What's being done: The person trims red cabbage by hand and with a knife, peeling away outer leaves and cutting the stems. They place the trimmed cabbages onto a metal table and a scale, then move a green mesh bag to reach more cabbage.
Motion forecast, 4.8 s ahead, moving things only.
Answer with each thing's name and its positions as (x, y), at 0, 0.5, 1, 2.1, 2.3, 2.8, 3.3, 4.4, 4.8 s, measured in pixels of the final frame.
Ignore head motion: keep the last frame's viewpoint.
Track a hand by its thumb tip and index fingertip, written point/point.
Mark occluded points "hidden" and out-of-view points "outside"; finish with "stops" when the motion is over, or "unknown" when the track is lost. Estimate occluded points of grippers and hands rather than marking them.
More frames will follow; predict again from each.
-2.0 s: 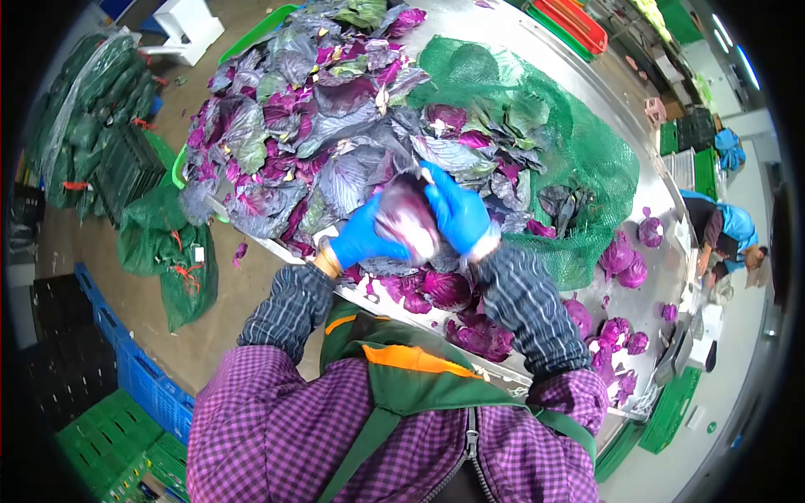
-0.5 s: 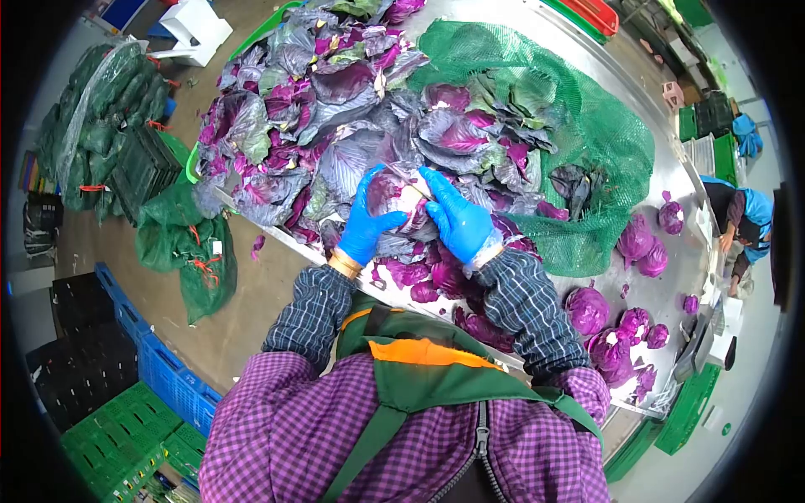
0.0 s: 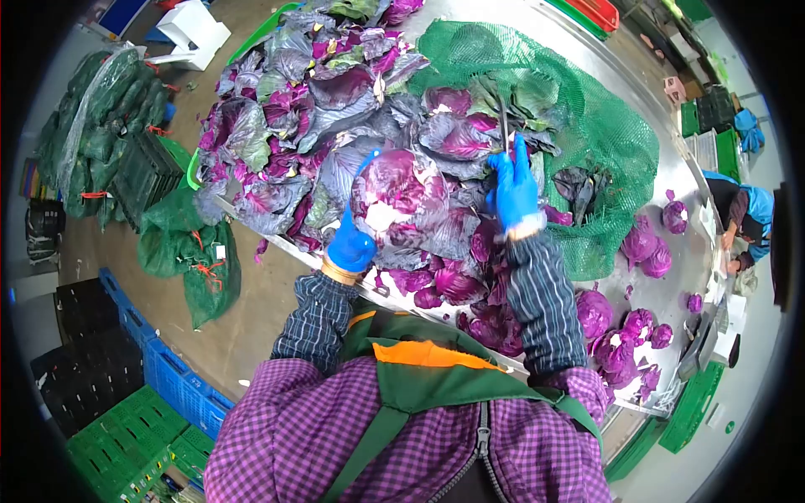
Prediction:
red cabbage: (398, 195) (405, 218) (411, 186) (435, 193) (418, 183) (406, 196) (415, 193) (402, 173) (401, 176)
curved knife: (506, 131) (484, 154) (446, 180) (485, 184) (457, 168) (459, 168) (460, 169) (462, 178) (445, 183)
left hand: (378, 233)/(373, 190) (371, 231)/(391, 182) (407, 194)/(382, 158) (445, 210)/(410, 163) (423, 204)/(389, 160) (414, 193)/(383, 176) (416, 196)/(388, 176) (398, 172)/(382, 153) (406, 186)/(375, 146)
right hand: (498, 155)/(503, 140) (461, 181)/(464, 184) (440, 210)/(446, 189) (468, 203)/(463, 206) (445, 209)/(451, 182) (426, 218)/(448, 187) (455, 189)/(458, 187) (442, 186)/(450, 175) (437, 195)/(448, 173)

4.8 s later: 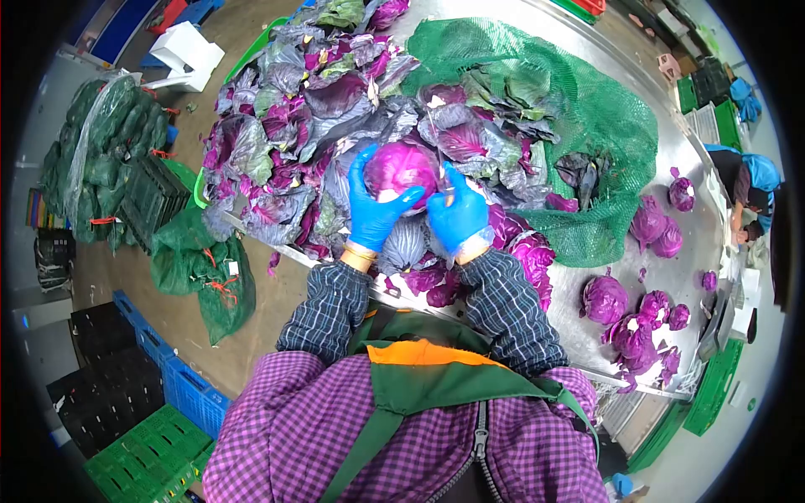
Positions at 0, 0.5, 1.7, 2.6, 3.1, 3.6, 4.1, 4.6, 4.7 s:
red cabbage: (401, 176) (397, 172) (412, 176) (405, 178) (392, 182) (402, 182) (413, 192) (412, 198) (413, 199)
curved knife: (445, 179) (425, 159) (454, 160) (486, 160) (477, 161) (421, 182) (425, 192) (430, 202) (410, 205)
left hand: (406, 185)/(373, 149) (390, 177)/(370, 147) (416, 205)/(374, 146) (370, 191)/(378, 150) (322, 183)/(381, 160) (358, 162)/(400, 158) (380, 163)/(414, 169) (381, 164)/(410, 172) (385, 162)/(408, 173)
right hand: (439, 192)/(448, 169) (426, 192)/(445, 153) (435, 201)/(443, 180) (442, 201)/(448, 170) (444, 205)/(459, 157) (438, 210)/(450, 162) (447, 192)/(444, 157) (454, 208)/(461, 155) (443, 222)/(439, 172)

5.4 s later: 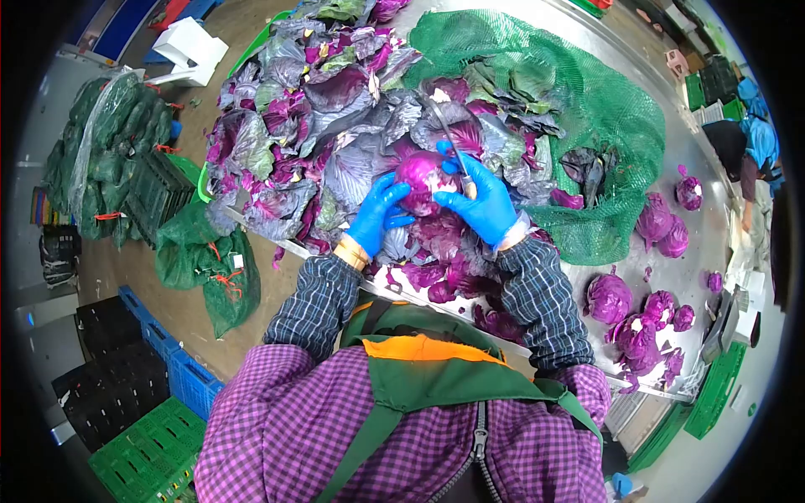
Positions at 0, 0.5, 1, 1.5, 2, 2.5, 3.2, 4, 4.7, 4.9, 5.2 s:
red cabbage: (425, 184) (425, 194) (415, 196) (409, 198) (415, 203) (402, 187) (369, 179) (405, 191) (516, 208) (581, 282) (606, 363)
curved knife: (453, 148) (431, 161) (512, 167) (468, 156) (486, 158) (515, 157) (532, 159) (426, 191) (576, 191) (637, 299) (630, 405)
left hand: (406, 189)/(405, 174) (429, 191)/(411, 169) (388, 208)/(405, 163) (409, 214)/(401, 164) (413, 238)/(403, 162) (407, 233)/(382, 151) (331, 208)/(357, 170) (382, 202)/(400, 182) (499, 297)/(488, 192) (569, 362)/(595, 299) (598, 443)/(630, 390)
right hand: (442, 188)/(448, 146) (447, 189)/(451, 166) (491, 168)/(488, 170) (451, 200)/(451, 178) (461, 194)/(461, 181) (485, 182)/(508, 167) (500, 190)/(503, 189) (452, 222)/(463, 173) (567, 240)/(534, 212) (611, 330)/(597, 313) (621, 412)/(618, 395)

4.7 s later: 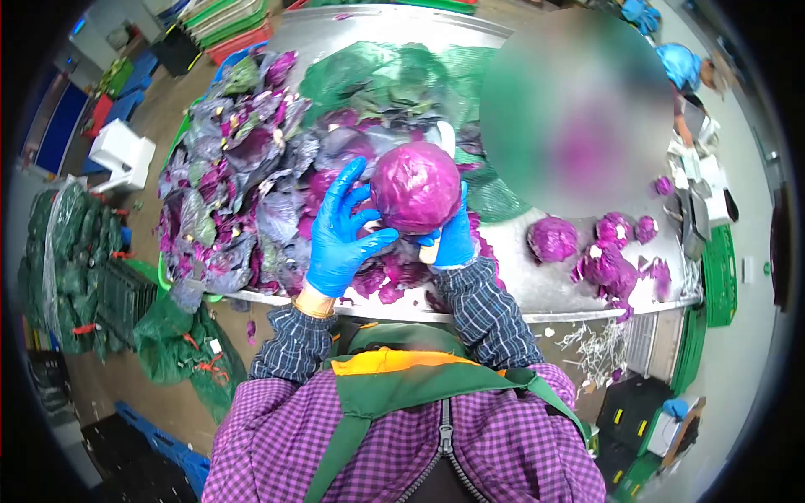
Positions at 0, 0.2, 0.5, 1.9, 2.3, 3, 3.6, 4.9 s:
red cabbage: (415, 187) (506, 228) (574, 291) (703, 223) stops
curved knife: (447, 145) (557, 209) (621, 316) (660, 320) (657, 338) (632, 345) (581, 281) (570, 74)
red cabbage: hidden hidden hidden (499, 76) (499, 76) (499, 76) (505, 75) (524, 67)
green mesh bag: (447, 94) (447, 94) (447, 94) (447, 94) (447, 94) (447, 94) (447, 94) (484, 134)
left hand: (399, 239)/(356, 163) (507, 281)/(496, 213) (603, 359)/(604, 294) (705, 228)/(701, 206) (642, 180)/(639, 174) (550, 244)/(537, 234) (543, 77)/(512, 52) (526, 54)/(514, 38)
right hand: (458, 187)/(420, 176) (550, 250)/(524, 238) (615, 326)/(602, 311) (663, 322)/(657, 320) (659, 335)/(654, 331) (632, 347)/(625, 336) (580, 282)/(569, 267) (547, 84)/(553, 69)

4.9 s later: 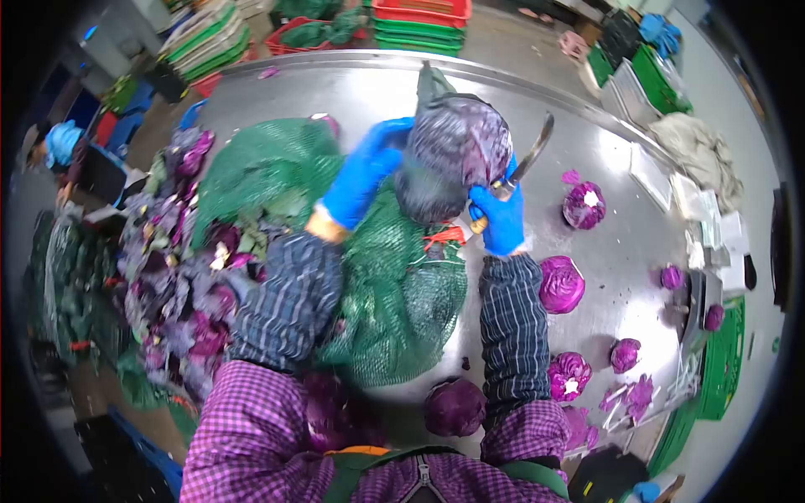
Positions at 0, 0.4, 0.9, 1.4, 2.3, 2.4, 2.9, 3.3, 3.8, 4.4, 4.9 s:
curved knife: (522, 166) (237, 309) (236, 373) (270, 360) (238, 332) (234, 329) (188, 395) (257, 294) (208, 358) (208, 313) (224, 303)
red cabbage: (458, 145) (235, 322) (251, 354) (257, 354) (258, 360) (252, 358) (228, 373) (211, 344) (242, 335) (255, 331) (238, 349)
green mesh bag: (371, 270) (327, 203) stops
left hand: (406, 159)/(402, 119) (215, 382)/(173, 332) (234, 382)/(204, 350) (241, 382)/(208, 352) (232, 406)/(204, 387) (229, 405)/(203, 384) (205, 402)/(190, 370) (150, 404)/(176, 360) (220, 384)/(198, 329) (231, 375)/(206, 324) (226, 400)/(185, 351)
right hand: (468, 195)/(494, 155) (253, 371)/(227, 315) (252, 398)/(250, 376) (278, 379)/(285, 372) (238, 348)/(240, 326) (234, 350)/(237, 328) (203, 409)/(190, 379) (260, 327)/(277, 294) (217, 374)/(203, 343) (219, 332)/(221, 309) (231, 330)/(242, 300)

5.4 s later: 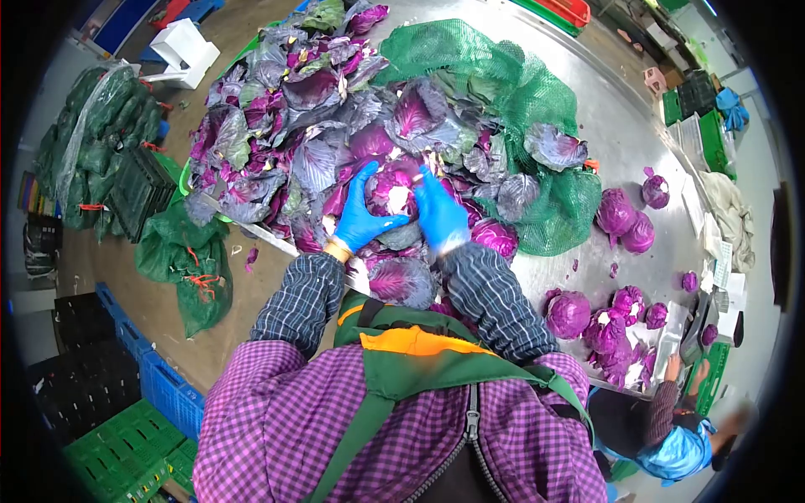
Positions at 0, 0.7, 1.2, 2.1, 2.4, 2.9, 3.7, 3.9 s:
curved knife: (423, 170) (443, 170) (410, 186) (456, 161) (445, 169) (493, 187) (506, 180) (488, 195)
red cabbage: (395, 192) (389, 194) (407, 190) (427, 203) (432, 206) (411, 202) (421, 210) (403, 187)
left hand: (404, 220)/(373, 165) (380, 207)/(372, 183) (405, 221)/(408, 153) (435, 237)/(429, 168) (437, 239)/(431, 175) (417, 233)/(398, 170) (419, 246)/(407, 171) (408, 214)/(377, 156)
right hand: (413, 197)/(419, 170) (419, 197)/(426, 181) (436, 206)/(425, 164) (440, 180)/(456, 160) (440, 203)/(445, 183) (475, 203)/(479, 197) (494, 191)/(501, 184) (457, 203)/(488, 169)

